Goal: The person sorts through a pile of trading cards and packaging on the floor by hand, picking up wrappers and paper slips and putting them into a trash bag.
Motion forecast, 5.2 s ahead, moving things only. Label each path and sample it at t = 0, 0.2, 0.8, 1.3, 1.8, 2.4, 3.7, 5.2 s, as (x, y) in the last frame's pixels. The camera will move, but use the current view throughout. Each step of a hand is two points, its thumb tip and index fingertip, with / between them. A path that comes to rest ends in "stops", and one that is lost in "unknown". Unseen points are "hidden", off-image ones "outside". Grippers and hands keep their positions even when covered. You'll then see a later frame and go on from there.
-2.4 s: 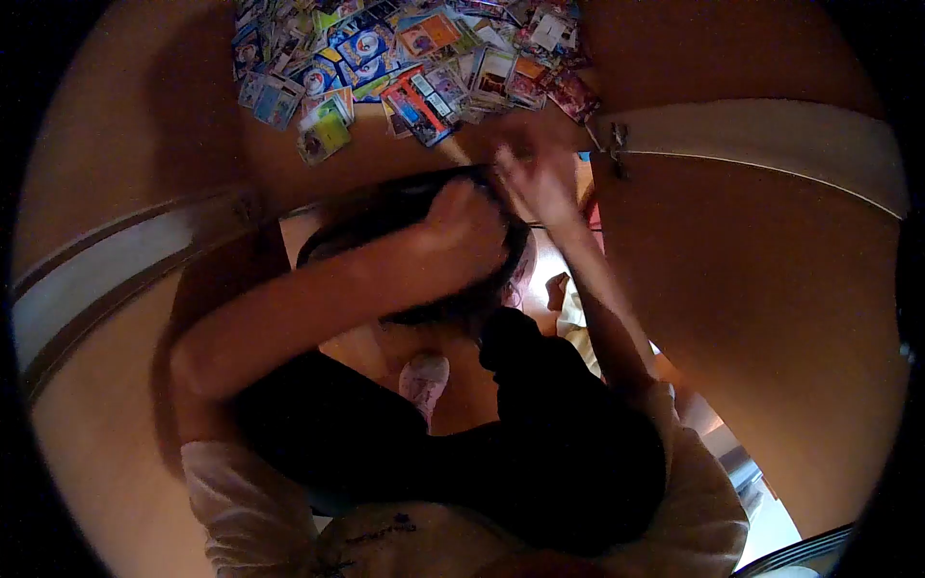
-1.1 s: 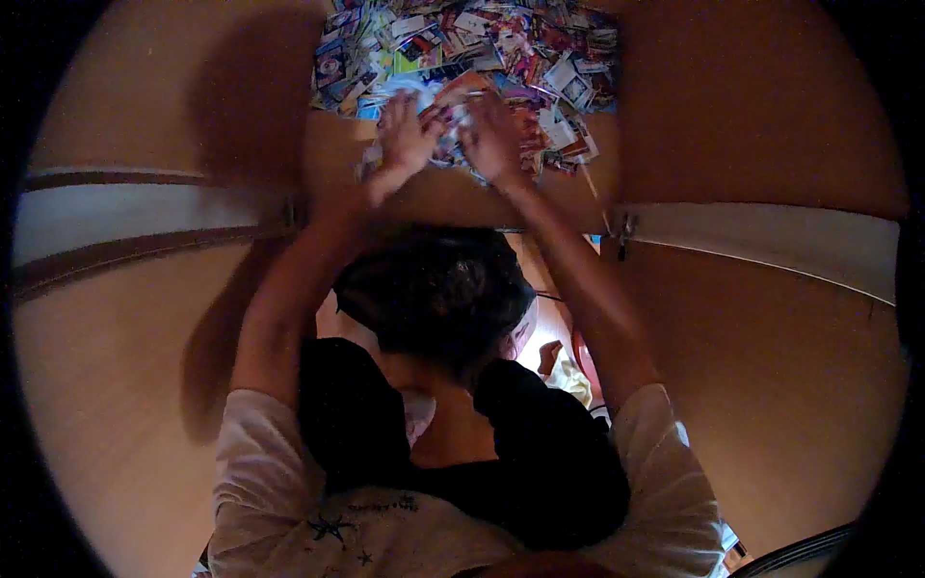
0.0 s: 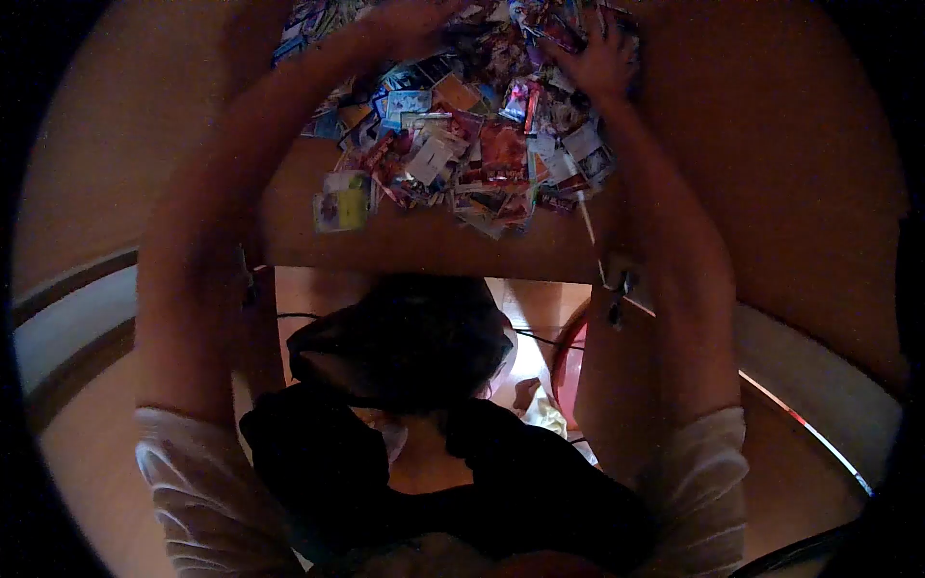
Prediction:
black trash bag: (408, 341) (408, 341) (408, 341) (408, 341) (408, 341) (408, 341) (345, 444) (404, 327)
bunch of blue-backed trading cards and wrappers: hidden hidden (428, 64) (354, 194) (504, 374) (444, 415) (349, 419) hidden
yellow-green trading card: (341, 207) (341, 207) (341, 207) (341, 207) (341, 207) (341, 207) (341, 207) (284, 413)
left hand: (429, 33)/outside (427, 24)/outside (340, 14)/outside (311, 200)/(355, 179) (533, 423)/(524, 387) (443, 462)/(434, 438) (332, 423)/(335, 401) (285, 436)/(273, 412)
right hand: (541, 46)/(598, 12) (539, 40)/(605, 17) (452, 88)/(499, 52) (500, 168)/(452, 124) (596, 339)/(573, 316) (482, 378)/(491, 364) (362, 438)/(361, 427) (435, 436)/(441, 420)

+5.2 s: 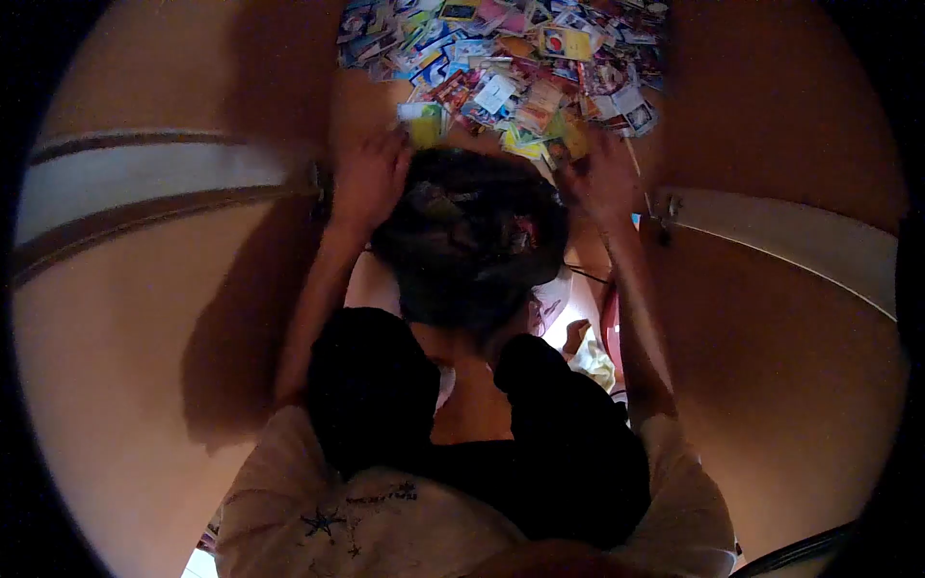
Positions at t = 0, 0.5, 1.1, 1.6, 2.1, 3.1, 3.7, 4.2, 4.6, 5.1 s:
bunch of colorful trading cards: hidden hidden (578, 36) (568, 26) (567, 21) (630, 47) (647, 51) (642, 41) (647, 50) (643, 38)
left hand: (412, 155)/(401, 137) (554, 136)/(545, 99) (468, 12)/outside (544, 13)/outside outside (616, 53)/(625, 34) (631, 49)/(620, 25) (632, 42)/(623, 22) (622, 34)/(612, 22) (619, 31)/(596, 7)
right hand: (576, 157)/(584, 128) (600, 122)/(603, 104) (636, 99)/(671, 83) (617, 63)/(626, 31) (621, 20)/(639, 27) (639, 54)/(639, 45) (644, 53)/(636, 45) (642, 39)/(648, 45) (647, 39)/(633, 34) (645, 37)/(635, 34)

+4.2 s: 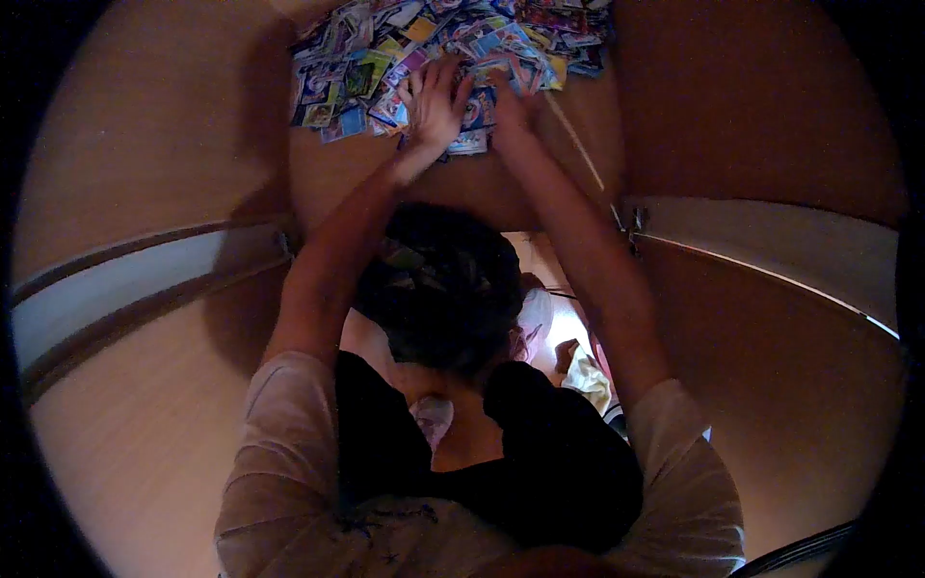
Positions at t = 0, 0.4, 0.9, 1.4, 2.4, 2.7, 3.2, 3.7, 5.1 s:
black trash bag: (441, 286) (441, 286) (441, 286) (441, 286) (441, 286) (441, 286) (441, 286) (441, 286) (343, 345)
bunch of colorful trading cards: (494, 72) (489, 85) (476, 76) (480, 124) (402, 80) (412, 114) (429, 169) (405, 254) (332, 325)
left hand: (472, 83)/(460, 61) (444, 83)/(438, 71) (440, 82)/(411, 63) (441, 105)/(418, 94) (377, 102)/(361, 93) (400, 135)/(385, 105) (381, 193)/(371, 170) (315, 244)/(317, 223) (296, 275)/(305, 262)
right hand: (494, 70)/(515, 69) (483, 74)/(475, 71) (475, 74)/(475, 71) (485, 135)/(503, 121) (418, 102)/(428, 59) (425, 138)/(436, 103) (404, 193)/(429, 151) (395, 292)/(405, 260) (347, 345)/(349, 315)

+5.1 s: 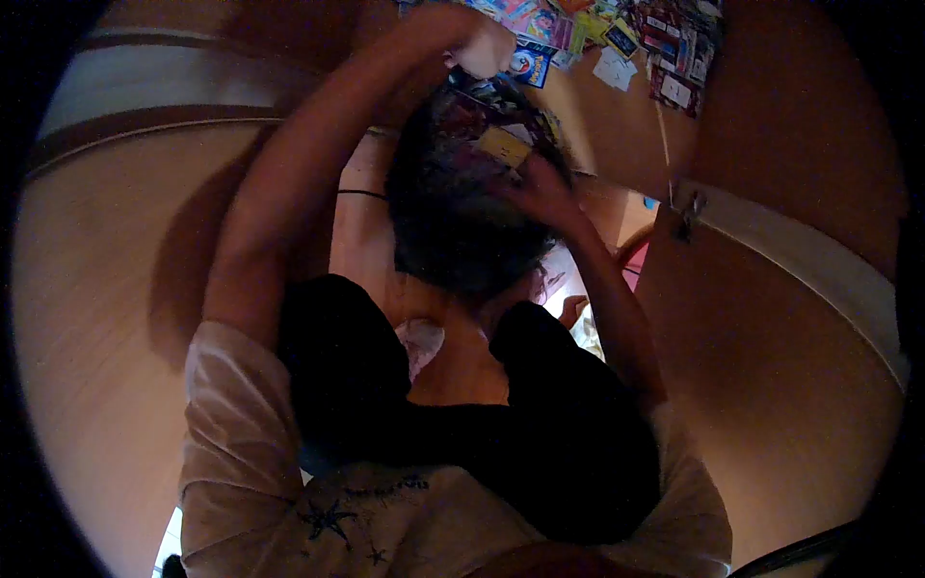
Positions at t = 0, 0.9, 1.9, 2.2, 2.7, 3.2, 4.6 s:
black trash bag: (474, 188) (487, 168) (493, 195) (492, 191) (505, 189) stops
bunch of colorful trading cards: (480, 152) (494, 133) hidden hidden hidden hidden hidden
white paper slips: (614, 69) (614, 69) (614, 69) (614, 69) (614, 69) (690, 83) (660, 104)
blue-backed trading card: (529, 65) (529, 65) (529, 65) (529, 65) (684, 65) (675, 59) (635, 74)
light blue trading card: (579, 119) (579, 119) (579, 119) (582, 130) (603, 96) (605, 67) hidden
left hand: (456, 69)/(468, 63) (470, 45)/(480, 54) (587, 63)/(611, 68) (598, 85)/(611, 72) (658, 77)/(669, 61) (639, 61)/(666, 35) (653, 78)/(677, 63)
right hand: (487, 186)/(494, 152) (495, 221)/(500, 192) (649, 125)/(667, 102) (635, 136)/(654, 112) (690, 79)/(683, 71) (690, 98)/(707, 81) (666, 114)/(675, 103)

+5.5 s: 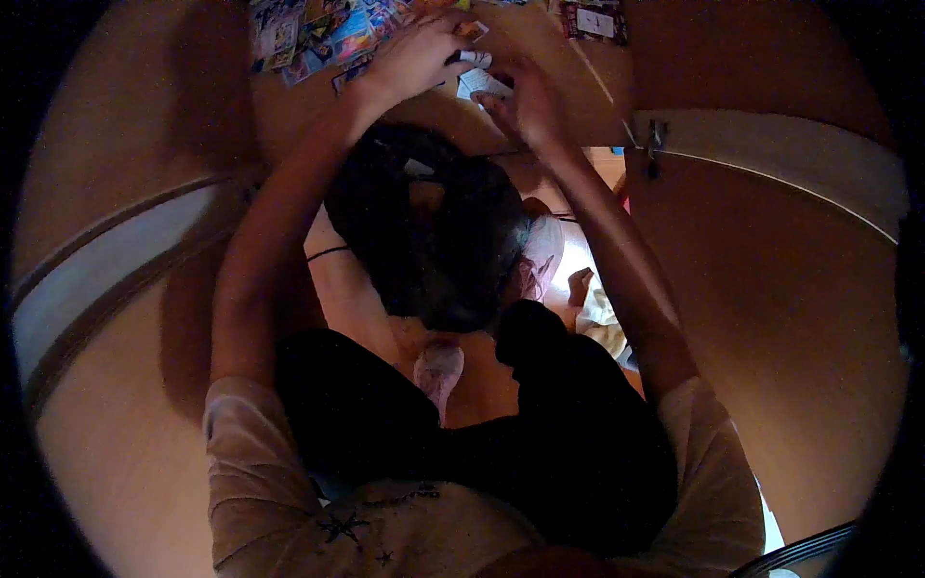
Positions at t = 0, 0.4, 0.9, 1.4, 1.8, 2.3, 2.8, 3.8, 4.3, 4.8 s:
black trash bag: (429, 227) (429, 227) (408, 224) (393, 225) (392, 229) (374, 238) (406, 224) stops
white paper slips: (481, 84) (489, 95) (457, 95) hidden hidden hidden hidden hidden hidden hidden
left hand: (469, 63)/(483, 36) (399, 102)/(400, 72) (363, 180)/(364, 147) (317, 157)/(337, 144) (324, 114)/(324, 104) (228, 335)/(224, 317) (195, 155)/(219, 135) unknown
right hand: (479, 93)/(493, 71) (455, 117)/(453, 107) (406, 131)/(415, 122) (305, 324)/(275, 289) (328, 393)/(329, 379) (261, 369)/(271, 340) outside unknown

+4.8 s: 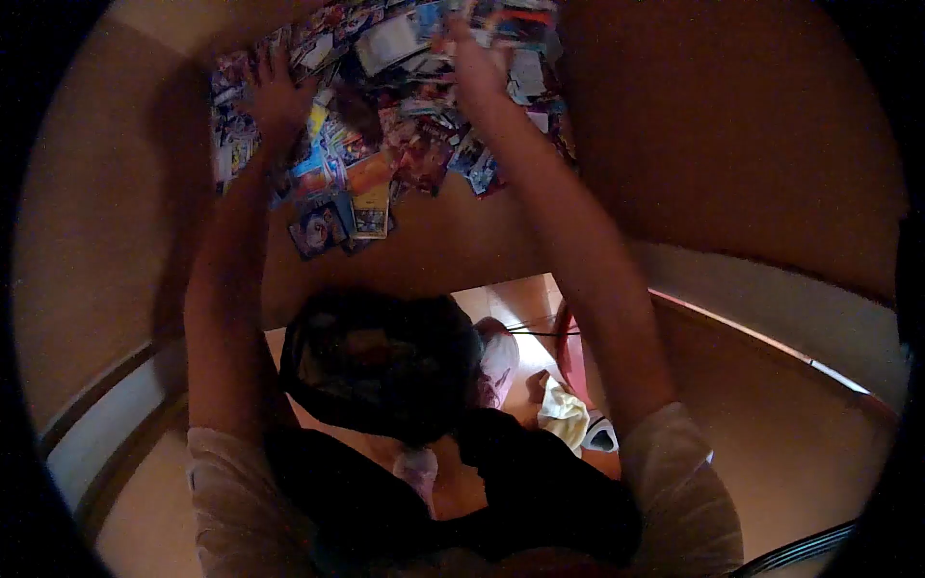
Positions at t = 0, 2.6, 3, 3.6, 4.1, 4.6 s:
black trash bag: (382, 364) hidden (311, 530) (308, 534) (334, 529) (341, 529)
bunch of cards and foil wrappers: (455, 36) hidden (309, 522) (308, 541) (308, 541) hidden

